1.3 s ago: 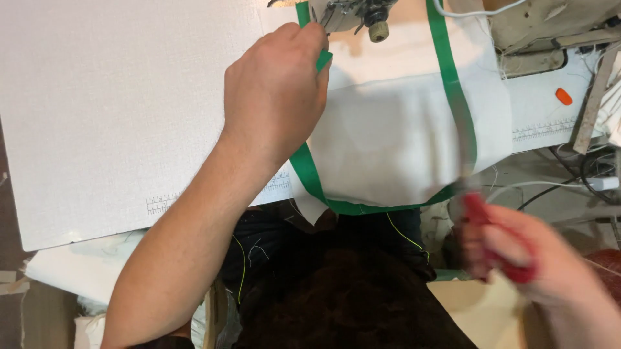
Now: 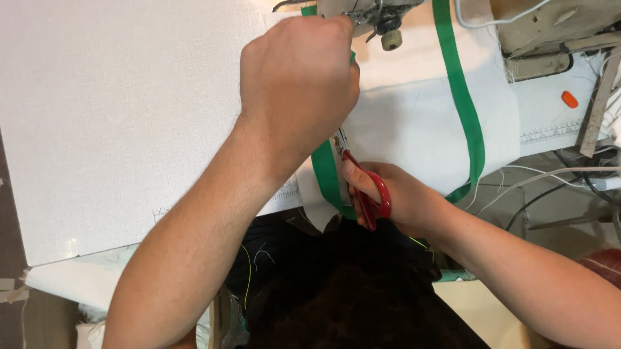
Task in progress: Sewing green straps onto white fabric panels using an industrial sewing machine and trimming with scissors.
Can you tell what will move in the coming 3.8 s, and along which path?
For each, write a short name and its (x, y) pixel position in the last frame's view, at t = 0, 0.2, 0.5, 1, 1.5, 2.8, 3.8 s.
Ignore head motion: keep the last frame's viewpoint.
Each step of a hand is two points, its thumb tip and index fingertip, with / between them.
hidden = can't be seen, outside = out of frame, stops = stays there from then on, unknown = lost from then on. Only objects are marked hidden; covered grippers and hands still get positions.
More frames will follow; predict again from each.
red-handled scissors: (350, 163) (352, 164) (418, 201) (548, 146) (528, 120) (525, 111) (525, 111)
white fabric panel: (406, 112) (406, 112) (406, 112) (406, 112) (406, 112) (394, 110) (395, 89)
green strap: (325, 170) (326, 171) (330, 112) (332, 136) (343, 157) (335, 150) (334, 123)
left hand: (323, 70)/(323, 74) (320, 75)/(322, 78) (326, 127)/(315, 148) (335, 166)/(327, 179) (347, 195)/(311, 141) (330, 127)/(319, 95) (341, 185)/(328, 135)
right hand: (344, 161)/(355, 200) (345, 165)/(356, 197) (420, 226)/(432, 230) (517, 165)/(551, 179) (504, 143)/(519, 121) (346, 175)/(339, 127) (365, 178)/(356, 167)

